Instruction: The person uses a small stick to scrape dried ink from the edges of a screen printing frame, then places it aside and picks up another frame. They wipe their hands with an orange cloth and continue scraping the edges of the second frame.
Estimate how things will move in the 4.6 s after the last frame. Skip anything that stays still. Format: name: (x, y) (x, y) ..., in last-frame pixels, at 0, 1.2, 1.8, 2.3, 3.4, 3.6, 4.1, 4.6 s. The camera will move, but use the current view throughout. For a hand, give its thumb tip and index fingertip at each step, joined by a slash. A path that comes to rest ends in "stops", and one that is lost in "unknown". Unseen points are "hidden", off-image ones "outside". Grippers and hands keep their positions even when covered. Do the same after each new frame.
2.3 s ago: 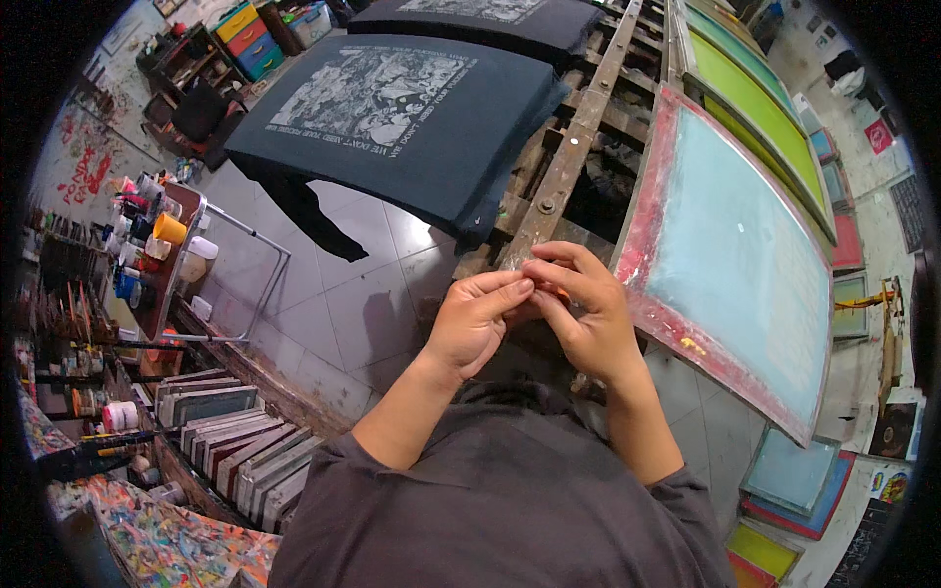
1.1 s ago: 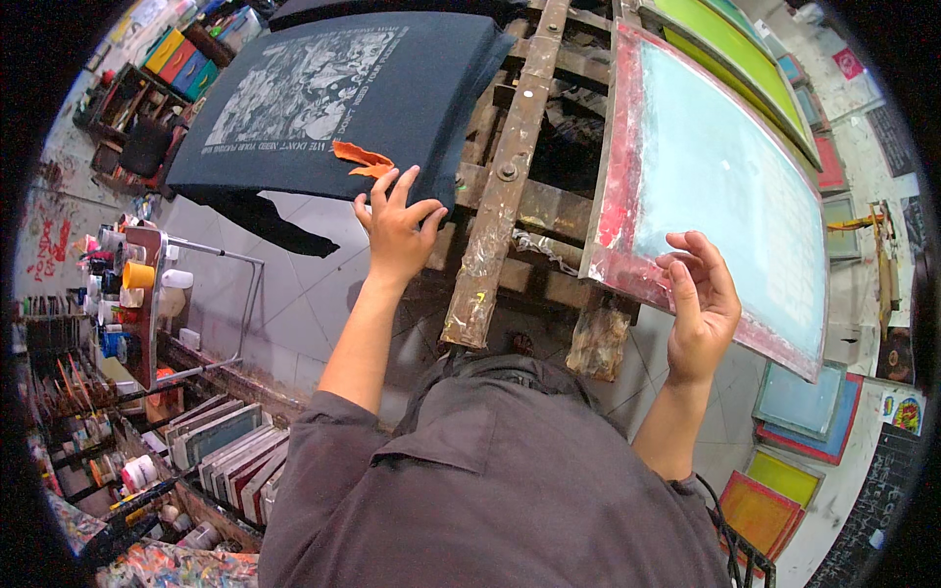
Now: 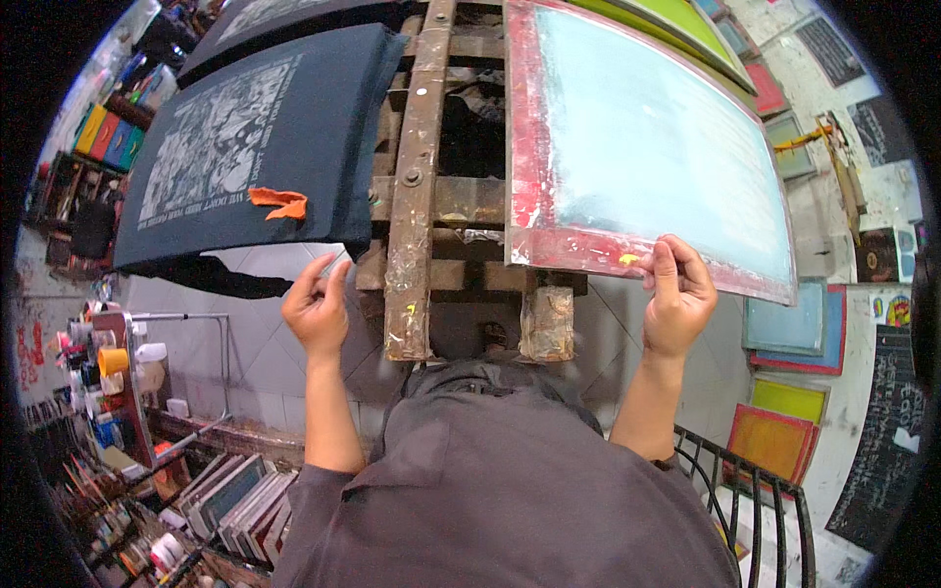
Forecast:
left hand: (339, 271)/(316, 245) (523, 295)/(507, 258) (612, 293)/(594, 244) (644, 307)/(629, 254) (623, 306)/(603, 249) (634, 305)/(613, 249) (495, 375)/(489, 377) (432, 460)/(424, 456)
right hand: (655, 249)/(658, 236) (734, 291)/(734, 285) (716, 300)/(722, 293) (699, 311)/(717, 282) (695, 313)/(716, 286) (696, 308)/(714, 281) (736, 286)/(743, 273) (563, 317)/(564, 300)

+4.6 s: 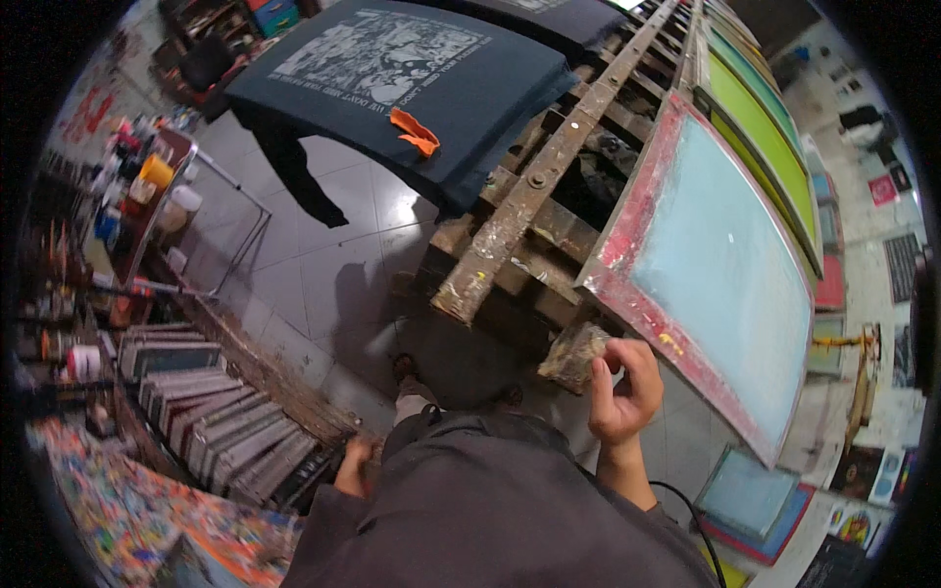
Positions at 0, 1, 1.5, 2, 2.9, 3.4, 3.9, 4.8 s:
left hand: (374, 444)/(369, 437) (341, 394)/(335, 404) (292, 267)/(281, 255) (344, 151)/(349, 120) (498, 260)/(504, 258) (529, 279)/(531, 277) (504, 240)/(504, 238) (255, 169)/(265, 162)
right hand: (599, 359)/(609, 344) (603, 330)/(618, 323) (614, 347)/(626, 340) (478, 297)/(496, 295) unknown

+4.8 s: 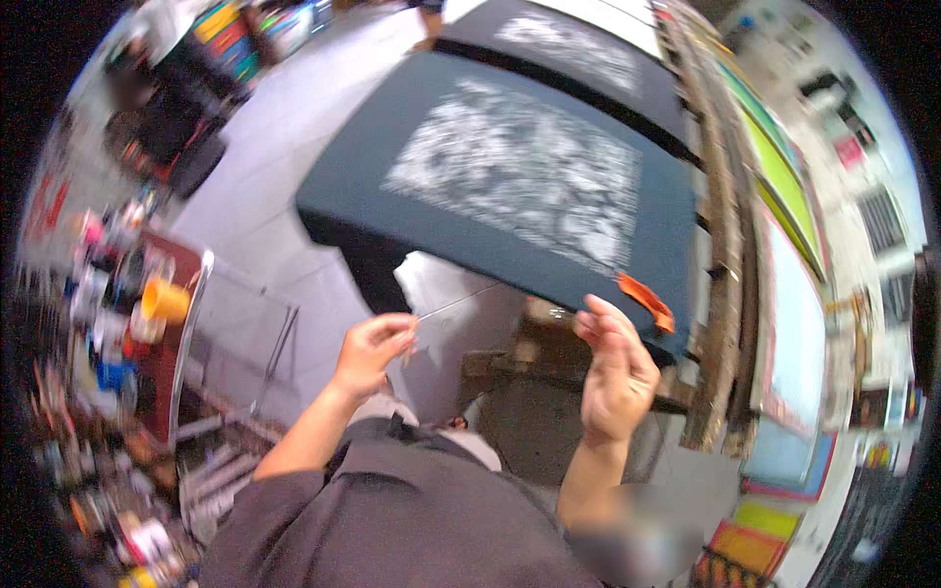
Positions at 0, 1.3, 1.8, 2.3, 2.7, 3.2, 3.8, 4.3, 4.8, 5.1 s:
small thin wooden stick: (441, 307) hidden hidden (150, 253) (324, 307) (625, 492) (754, 464) (759, 426) (754, 428) (749, 428)
left hand: (408, 337)/(413, 322) (176, 371)/(173, 373) (164, 358)/(163, 357) (156, 312)/(155, 306) (303, 306)/(311, 280) (619, 480)/(626, 478) (746, 427)/(756, 416) (738, 411)/(759, 376) (735, 421)/(750, 403) (735, 420)/(748, 404)
right hand: (607, 330)/(596, 314) (169, 289)/(170, 289) (185, 295)/(188, 293) (155, 248)/(157, 243) (343, 334)/(348, 324) (622, 508)/(636, 504) (750, 475)/(759, 470) (757, 441)/(763, 433) (755, 445)/(761, 436) (749, 450)/(758, 435)

